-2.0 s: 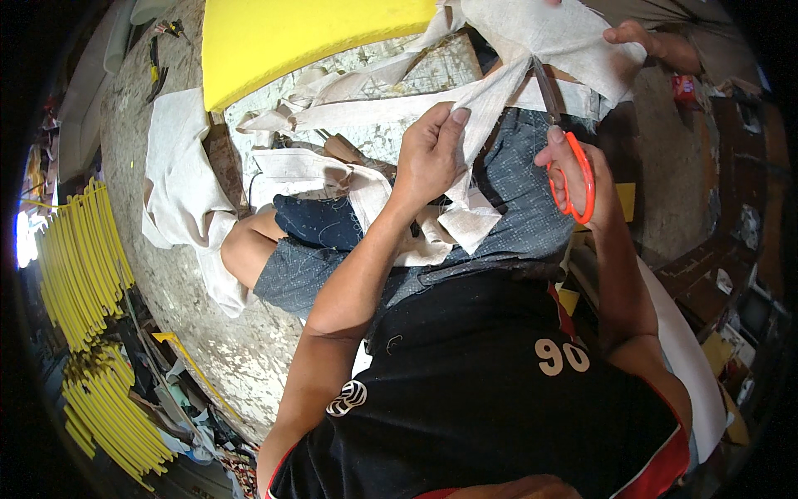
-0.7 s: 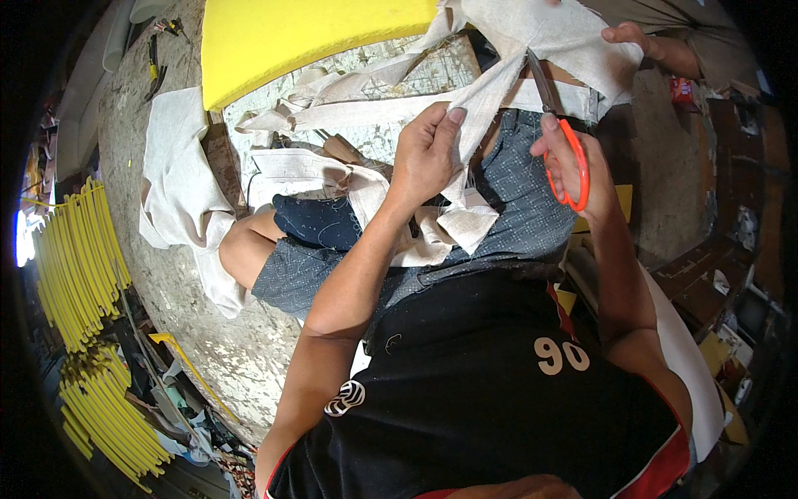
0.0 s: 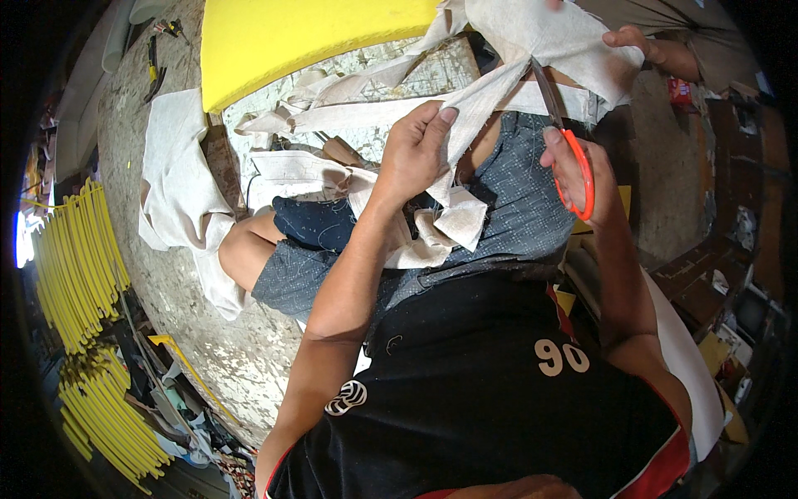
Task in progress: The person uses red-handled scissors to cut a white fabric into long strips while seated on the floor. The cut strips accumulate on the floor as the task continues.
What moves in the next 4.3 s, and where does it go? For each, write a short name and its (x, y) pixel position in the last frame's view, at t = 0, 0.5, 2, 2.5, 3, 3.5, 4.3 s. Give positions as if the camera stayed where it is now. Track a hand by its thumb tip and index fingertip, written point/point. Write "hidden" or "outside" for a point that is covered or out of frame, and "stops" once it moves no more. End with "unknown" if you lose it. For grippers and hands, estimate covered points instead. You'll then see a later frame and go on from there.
red-handled scissors: (562, 131) (562, 139) (577, 126) (588, 142) (583, 151) (576, 130) (574, 115)
white fabric piece with partly cut strip: (515, 59) (505, 54) (542, 69) (566, 70) (542, 54) (532, 47) (530, 37)
left hand: (452, 113)/(453, 134) (434, 112)/(439, 129) (492, 125)/(505, 137) (563, 55)/(568, 67) (527, 52)/(526, 60) (518, 43)/(514, 51) (515, 34)/(513, 42)
right hand: (550, 127)/(553, 166) (548, 137)/(547, 173) (536, 133)/(537, 124) (550, 153)/(551, 145) (576, 156)/(562, 178) (570, 126)/(557, 164) (565, 111)/(555, 149)

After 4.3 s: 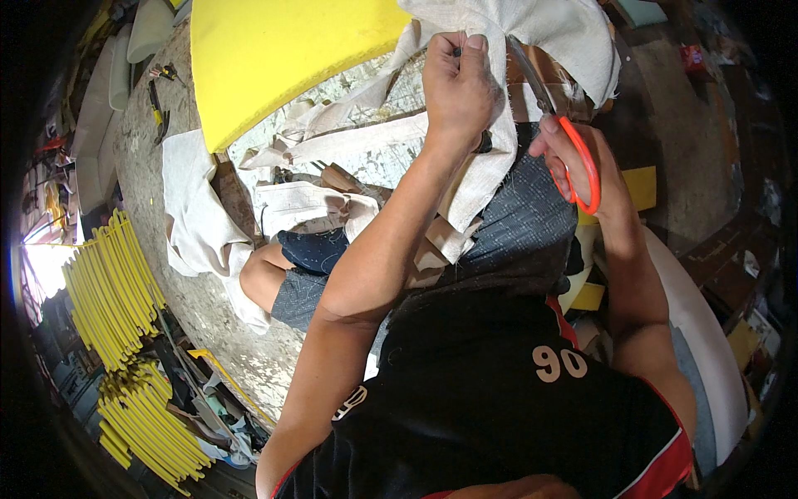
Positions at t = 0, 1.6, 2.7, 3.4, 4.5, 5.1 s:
red-handled scissors: (559, 117) (555, 104) (554, 99) (551, 92) stops
white fabric piece with partly cut strip: (495, 37) (492, 31) (484, 30) stops
left hand: (477, 37)/(478, 46) (476, 37)/(477, 47) (464, 43)/(468, 52) (468, 41)/(470, 51) (462, 45)/(465, 53) (461, 55)/(465, 65)
right hand: (545, 115)/(543, 157) (542, 101)/(544, 145) (542, 98)/(540, 143) (537, 92)/(539, 135) stops

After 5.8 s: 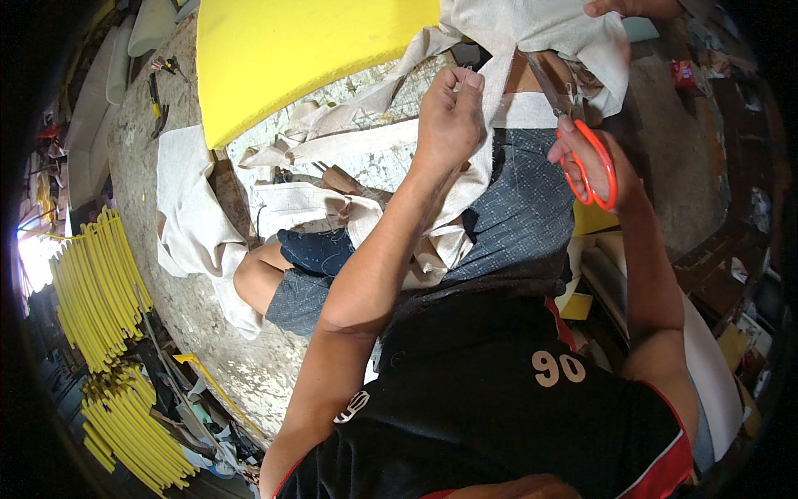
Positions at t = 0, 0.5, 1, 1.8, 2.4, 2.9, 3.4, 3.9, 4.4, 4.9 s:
red-handled scissors: (572, 121) (567, 109) (563, 103) (559, 99) (558, 97) (555, 93) (554, 89) (552, 90) (552, 86) (562, 93)
white fabric piece with partly cut strip: (504, 51) (506, 51) (505, 49) (498, 48) (491, 44) (490, 41) (494, 39) (491, 38) (490, 36) (504, 42)
left hand: (477, 76)/(481, 86) (480, 76)/(484, 87) (481, 74)/(483, 85) (470, 81)/(473, 91) (457, 88)/(462, 98) (456, 89)/(459, 99) (459, 87)/(462, 97) (450, 94)/(453, 104) (450, 93)/(454, 103) (458, 97)/(461, 107)
right hand: (563, 119)/(561, 163) (556, 108)/(555, 150) (552, 101)/(551, 144) (551, 94)/(549, 141) (549, 93)/(548, 139) (545, 87)/(548, 135) (542, 85)/(543, 132) (542, 88)/(542, 133) (540, 82)/(541, 128) (552, 88)/(549, 134)

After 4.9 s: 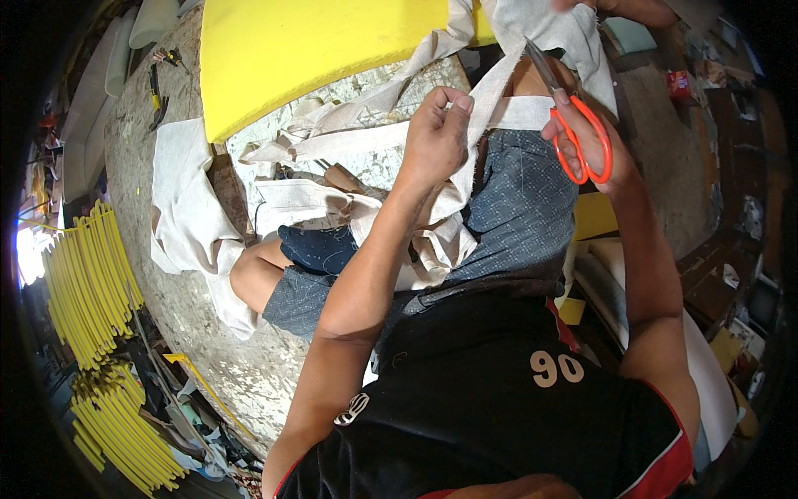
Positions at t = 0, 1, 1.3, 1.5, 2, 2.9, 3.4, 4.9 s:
white fabric piece with partly cut strip: (514, 47) (512, 43) (510, 44) (503, 43) (508, 41) (497, 41) stops
left hand: (467, 99)/(469, 108) (465, 93)/(467, 103) (464, 95)/(467, 105) (456, 99)/(459, 108) (459, 98)/(461, 109) (439, 109)/(441, 118) (443, 109)/(446, 119) (438, 111)/(440, 119)

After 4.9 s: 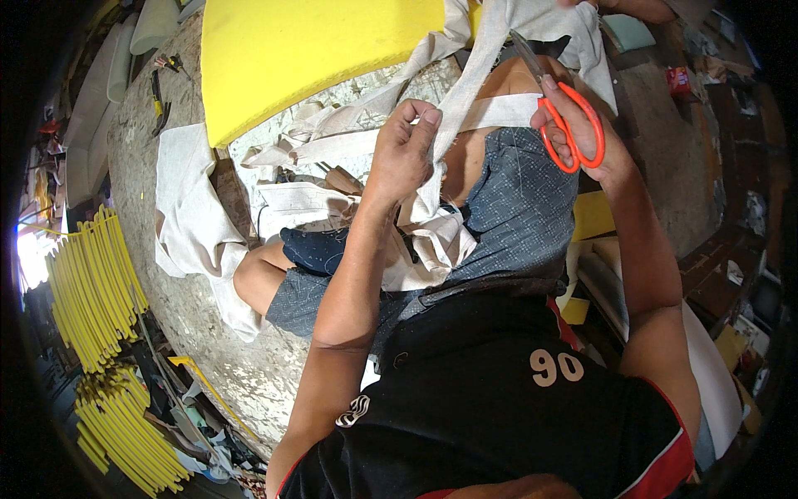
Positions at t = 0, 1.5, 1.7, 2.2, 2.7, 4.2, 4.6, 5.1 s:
red-handled scissors: (554, 87) (551, 91) (550, 88) (552, 95) (558, 100) (580, 112) (580, 108) (574, 107)
white fabric piece with partly cut strip: (493, 36) (489, 32) (491, 31) (496, 33) (497, 33) (531, 23) stops
left hand: (436, 112)/(438, 120) (417, 114)/(420, 123) (420, 115)/(423, 125) (418, 115)/(420, 123) (439, 124)/(440, 131) (528, 29)/(537, 42) (529, 31)/(537, 45) (526, 34)/(532, 47)
right hand: (547, 81)/(540, 126) (542, 84)/(539, 130) (542, 81)/(538, 127) (544, 90)/(546, 134) (539, 99)/(525, 115) (579, 110)/(555, 149) (579, 102)/(558, 142) (569, 106)/(554, 144)

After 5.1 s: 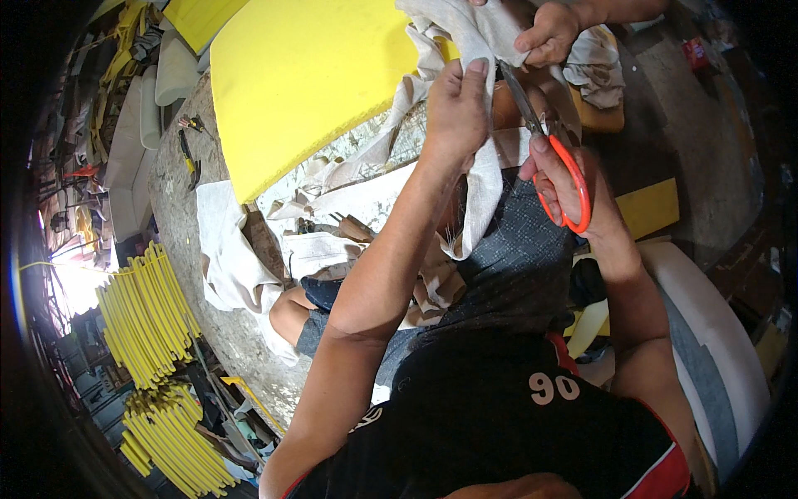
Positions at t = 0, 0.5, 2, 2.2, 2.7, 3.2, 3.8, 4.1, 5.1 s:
red-handled scissors: (546, 136) (538, 133) (529, 119) (531, 120) (529, 113) (527, 112) stops
white fabric piece with partly cut strip: (480, 52) (475, 53) (471, 51) (470, 51) (471, 50) (465, 50) stops
left hand: (481, 63)/(495, 75) (473, 65)/(487, 79) (468, 73)/(479, 89) (463, 72)/(475, 88) (464, 73)/(477, 89) (454, 75)/(467, 88) (458, 77)/(471, 88) (458, 76)/(472, 89) (450, 74)/(464, 87)
right hand: (536, 138)/(532, 179) (530, 128)/(524, 171) (522, 117)/(519, 160) (523, 113)/(518, 157) (518, 109)/(512, 121) (521, 106)/(515, 151) (515, 106)/(514, 132) (517, 102)/(515, 127) (518, 102)/(513, 136)

